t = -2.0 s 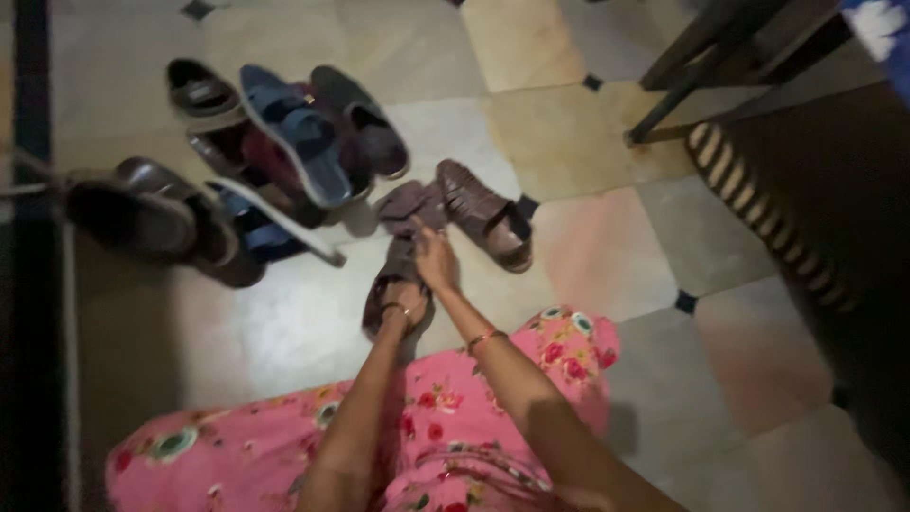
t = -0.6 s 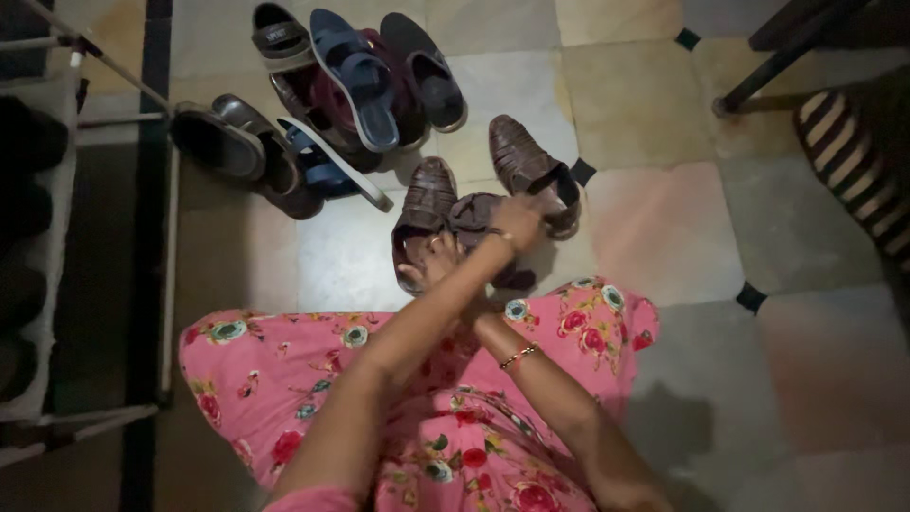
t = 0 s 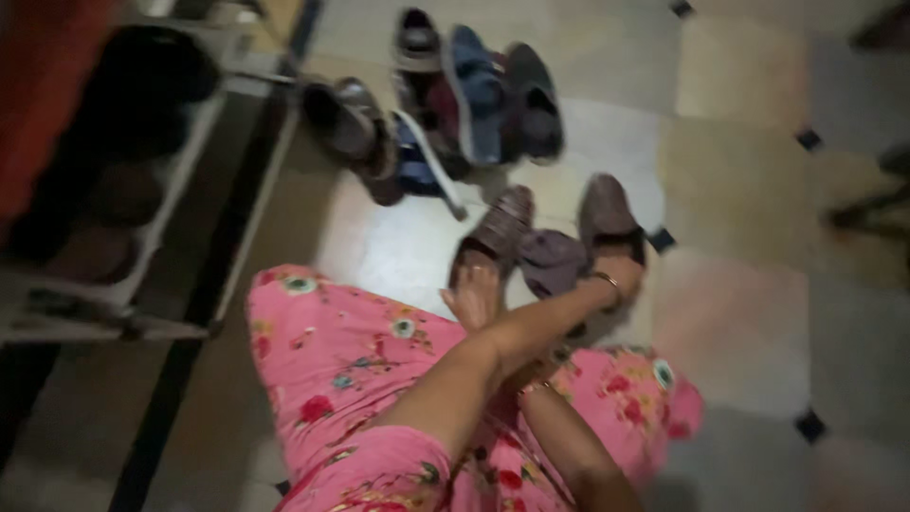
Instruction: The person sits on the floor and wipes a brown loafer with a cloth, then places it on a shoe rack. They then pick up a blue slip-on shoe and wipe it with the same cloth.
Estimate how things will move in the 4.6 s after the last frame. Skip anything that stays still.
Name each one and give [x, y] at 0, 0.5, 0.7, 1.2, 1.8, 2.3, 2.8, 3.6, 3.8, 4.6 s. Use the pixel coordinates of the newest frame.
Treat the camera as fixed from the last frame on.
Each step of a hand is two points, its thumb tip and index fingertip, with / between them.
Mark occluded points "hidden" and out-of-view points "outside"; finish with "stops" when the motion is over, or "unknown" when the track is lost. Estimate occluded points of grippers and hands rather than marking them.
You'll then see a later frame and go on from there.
brown leather loafer: [492, 242] [503, 255] [487, 257] [329, 165] [25, 105] [22, 132] [22, 140] [21, 114] [21, 114] hidden
brown leather loafer: [610, 232] [552, 181] [354, 135] outside outside hidden hidden hidden hidden hidden
purple-grey cloth: [552, 265] [552, 265] [552, 265] [552, 265] [552, 265] [552, 265] [552, 265] [552, 265] [552, 265] [524, 288]
blue slip-on sandal: [476, 92] [476, 92] [476, 92] [476, 92] [476, 92] [476, 92] [476, 92] [476, 92] [439, 110] [421, 111]
left hand: [631, 283]/[628, 282] [569, 252]/[572, 232] [405, 221]/[401, 201] [69, 235]/[47, 226] outside outside [43, 198]/outside [329, 179]/[302, 132] [402, 157]/[393, 141] [404, 91]/[427, 86]
right hand: [442, 293]/[469, 272] [459, 312]/[478, 280] [472, 300]/[486, 264] [309, 274]/[290, 217] [1, 185]/outside outside outside [417, 190]/[415, 159] [503, 238]/[514, 211] [521, 306]/[511, 275]

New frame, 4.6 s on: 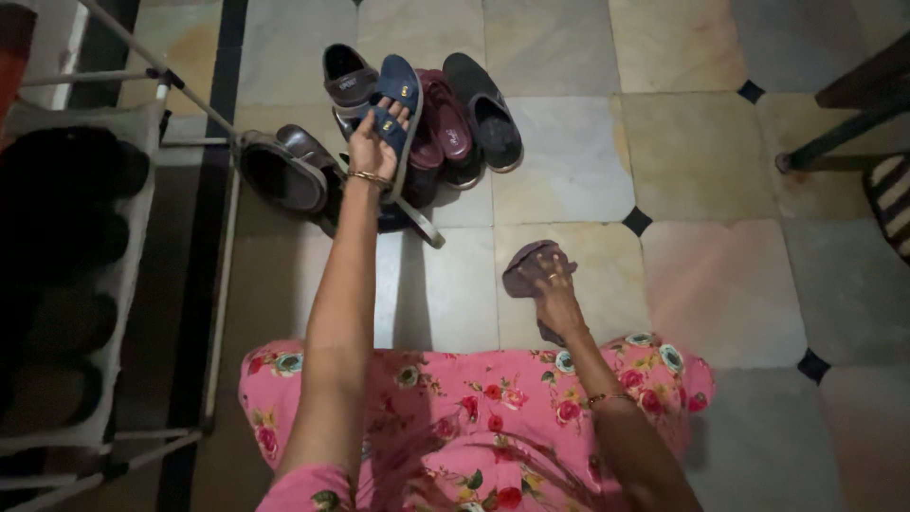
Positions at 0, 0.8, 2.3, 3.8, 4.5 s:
purple-grey cloth: [537, 276] [509, 203] [491, 241] [501, 245] [472, 193]
blue slip-on sandal: [388, 121] [508, 247] [504, 226] [496, 225] [488, 237]
left hand: [368, 109]/[390, 97] [488, 232]/[508, 230] [467, 223]/[499, 209] stops
right hand: [539, 296]/[522, 268] [519, 217]/[513, 192] [511, 272]/[499, 247] [527, 249]/[530, 218] [492, 220]/[494, 198]

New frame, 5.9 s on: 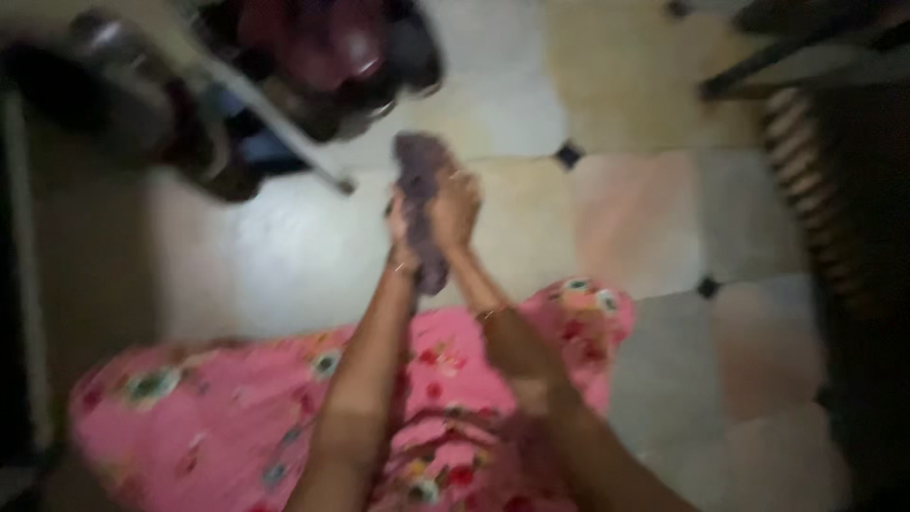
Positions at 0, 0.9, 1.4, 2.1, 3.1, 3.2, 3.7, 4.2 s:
purple-grey cloth: [422, 199] [429, 186] [436, 205] [437, 159] [406, 208] [417, 207] [400, 188] [429, 173]
blue slip-on sandal: [417, 216] [405, 213] [408, 194] [406, 210] [417, 201] [418, 200] [426, 202] [426, 203]
left hand: [395, 191]/[423, 178] [386, 188]/[408, 170] [375, 183]/[411, 163] [439, 244]/[432, 230] [436, 242]/[441, 227] [435, 240]/[436, 226] [444, 235]/[437, 232] [442, 235]/[436, 234]
right hand: [436, 197]/[443, 172] [415, 216]/[425, 178] [432, 219]/[435, 183] [448, 185]/[462, 151] [392, 221]/[369, 209] [389, 233]/[362, 222] [403, 176]/[397, 176] [465, 214]/[439, 187]

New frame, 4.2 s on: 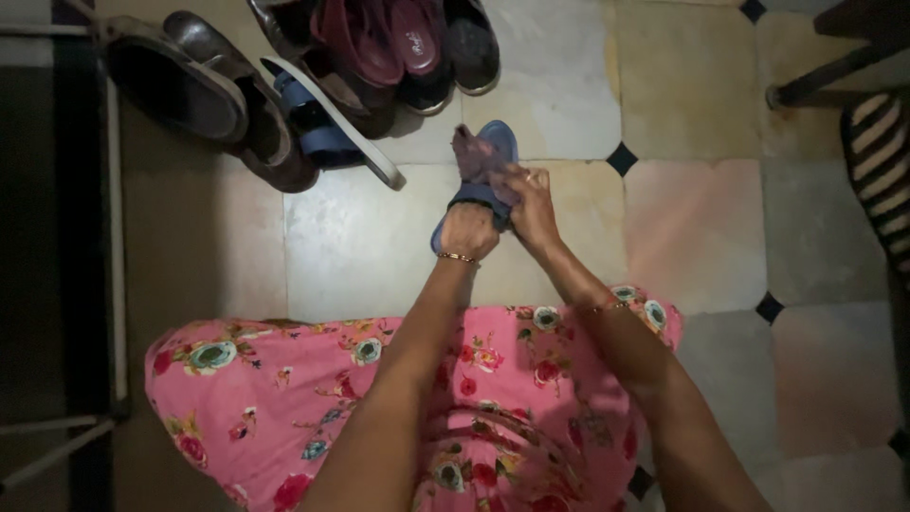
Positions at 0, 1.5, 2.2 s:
purple-grey cloth: [483, 161] [504, 151] [479, 145]
blue slip-on sandal: [478, 192] [465, 175] [459, 189]
right hand: [515, 204]/[492, 175] [503, 206]/[504, 158] [483, 165]/[461, 121]

